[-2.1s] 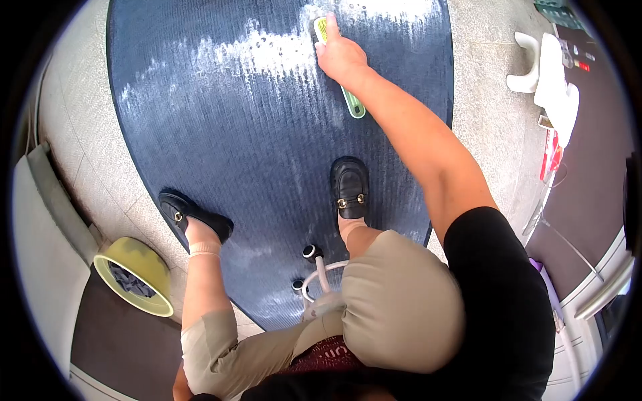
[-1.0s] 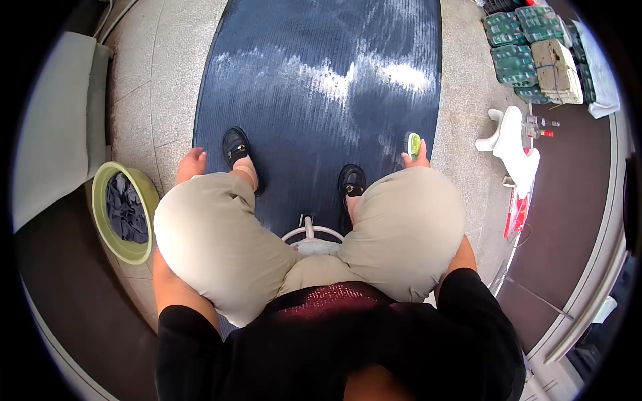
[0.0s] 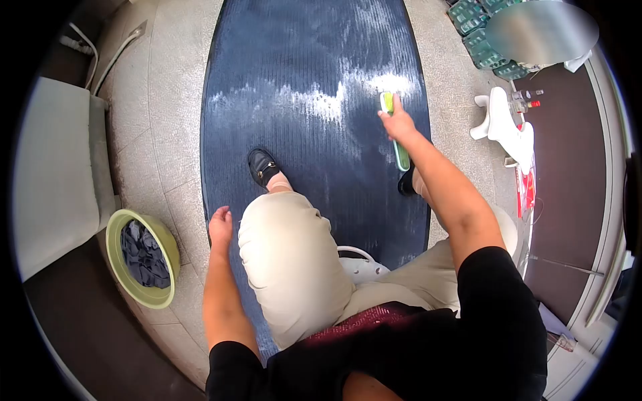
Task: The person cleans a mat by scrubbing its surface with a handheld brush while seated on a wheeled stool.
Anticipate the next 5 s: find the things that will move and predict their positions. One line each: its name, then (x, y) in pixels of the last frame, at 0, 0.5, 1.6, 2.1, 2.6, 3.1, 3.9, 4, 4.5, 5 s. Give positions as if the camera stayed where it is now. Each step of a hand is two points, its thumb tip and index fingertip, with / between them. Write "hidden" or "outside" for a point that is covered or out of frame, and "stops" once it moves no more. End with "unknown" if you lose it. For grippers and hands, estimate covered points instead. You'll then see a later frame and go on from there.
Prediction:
green scrub brush: (394, 127) (347, 129) (341, 124) (335, 121) (328, 114) (320, 124) (312, 150) (309, 142) (306, 138) (315, 137)
left hand: (227, 213)/(225, 210) (277, 131)/(287, 133) (284, 138)/(291, 137) (285, 139)/(291, 139) stops
right hand: (382, 113)/(399, 96) (339, 122)/(348, 108) (334, 116)/(340, 99) (327, 116)/(334, 97) (318, 110)/(326, 92) (310, 120)/(316, 100) (301, 142)/(305, 120) (297, 136)/(301, 115) (296, 132)/(299, 111) (304, 128)/(310, 107)

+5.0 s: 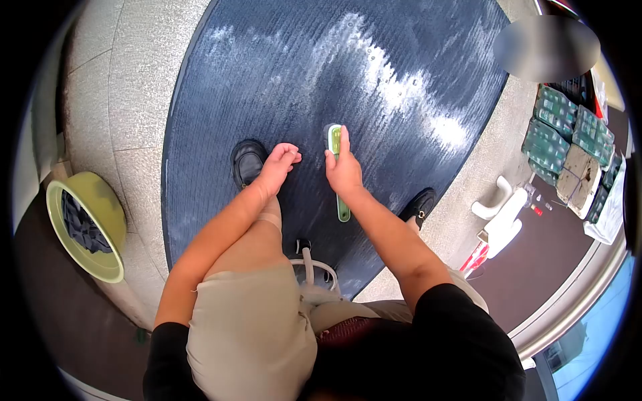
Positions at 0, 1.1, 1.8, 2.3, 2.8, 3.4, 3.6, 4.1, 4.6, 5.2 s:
green scrub brush: (338, 168) (374, 137) (384, 142) (395, 147) (369, 137) (314, 155) (318, 135) (366, 186) (370, 197) (404, 161)
right hand: (330, 146)/(351, 121) (367, 118)/(392, 102) (378, 126)/(404, 113) (390, 128)/(415, 118) (359, 125)/(384, 108) (312, 172)/(326, 142) (318, 149)/(332, 120) (360, 172)/(380, 152) (366, 180)/(389, 165) (404, 140)/(427, 131)

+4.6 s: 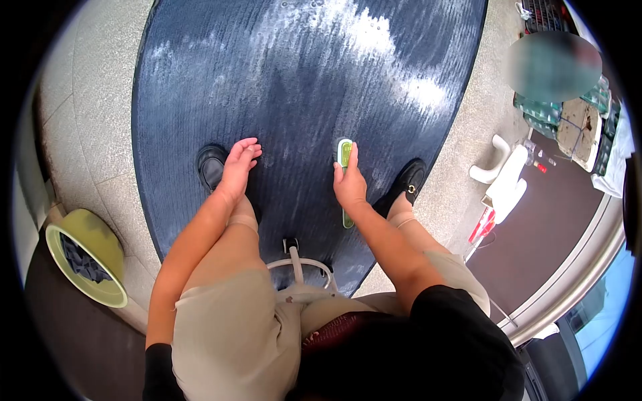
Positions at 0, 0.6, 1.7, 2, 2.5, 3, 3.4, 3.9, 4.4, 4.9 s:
green scrub brush: (346, 178) (377, 134) (363, 92) (366, 148) (376, 154) (383, 156) (385, 158) (383, 149) (338, 151) (307, 214)
right hand: (339, 162)/(360, 141) (373, 110)/(397, 96) (355, 67)/(382, 53) (356, 127)/(380, 110) (369, 132)/(393, 120) (376, 132)/(399, 121) (380, 125)/(403, 116) (389, 113)/(413, 109) (334, 113)/(365, 100) (295, 192)/(328, 177)

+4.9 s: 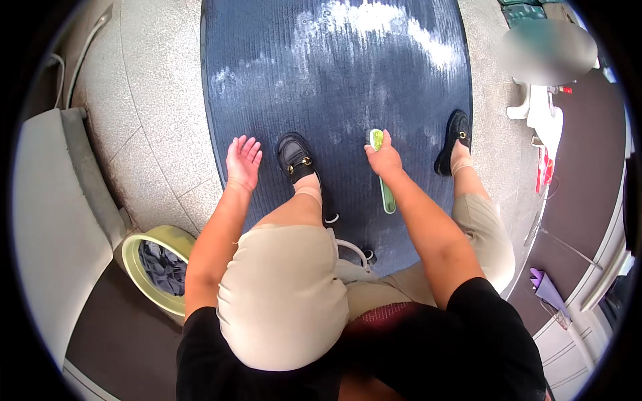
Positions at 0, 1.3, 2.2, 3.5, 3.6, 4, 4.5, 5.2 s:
green scrub brush: (382, 168) (323, 175) (313, 91) (288, 143) (278, 115) (282, 142) (271, 159) (240, 91)
left hand: (234, 143)/(244, 142) (178, 142)/(181, 137) (224, 128)/(237, 127) (232, 128)/(241, 127) (232, 128)/(241, 127) (233, 128)/(242, 126) (230, 128)/(233, 134) (226, 133)/(224, 140)
right hand: (367, 151)/(389, 134) (319, 185)/(336, 165) (298, 68)/(316, 53) (274, 129)/(285, 105) (263, 98)/(275, 76) (266, 125)/(278, 101) (257, 141)/(267, 116) (224, 74)/(236, 52)

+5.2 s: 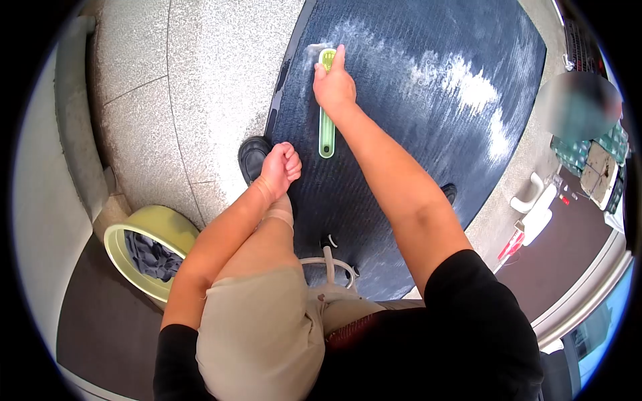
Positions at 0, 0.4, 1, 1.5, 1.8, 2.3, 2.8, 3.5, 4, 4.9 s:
green scrub brush: (327, 100) (313, 150) (320, 91) (342, 80) (344, 150) (356, 156) (355, 157) (370, 102) (321, 23) (351, 13)
left hand: (290, 145)/(286, 156) (287, 147)/(284, 158) (286, 145)/(284, 156) (289, 146)/(288, 155) (291, 145)/(292, 153) (291, 135)/(302, 137) (286, 133)/(302, 137) (290, 134)/(303, 137) (295, 145)/(295, 152) (296, 143)/(304, 143)
right hand: (318, 67)/(345, 48) (297, 126)/(314, 97) (309, 59)/(336, 40) (334, 46)/(361, 30) (334, 119)/(355, 96) (347, 124)/(369, 104) (347, 125)/(369, 103) (356, 88)/(375, 66) (316, 38)/(323, 15) (352, 31)/(350, 8)

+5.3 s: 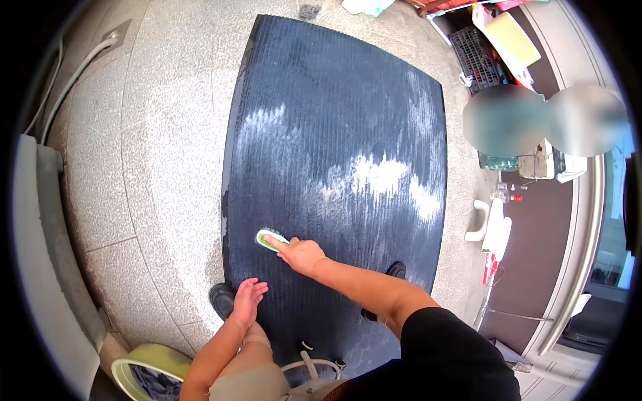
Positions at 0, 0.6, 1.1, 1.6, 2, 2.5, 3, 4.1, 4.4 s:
green scrub brush: (271, 241) (281, 213) (283, 204) (294, 218) (311, 247) (315, 255) (319, 237) (333, 260) (344, 208)
right hand: (282, 253)/(268, 234) (284, 230)/(279, 205) (288, 221)/(283, 197) (299, 234)/(296, 209) (304, 251)/(306, 224) (309, 257)/(314, 232) (316, 249)/(324, 224) (322, 252)/(333, 228) (334, 189)/(348, 171)

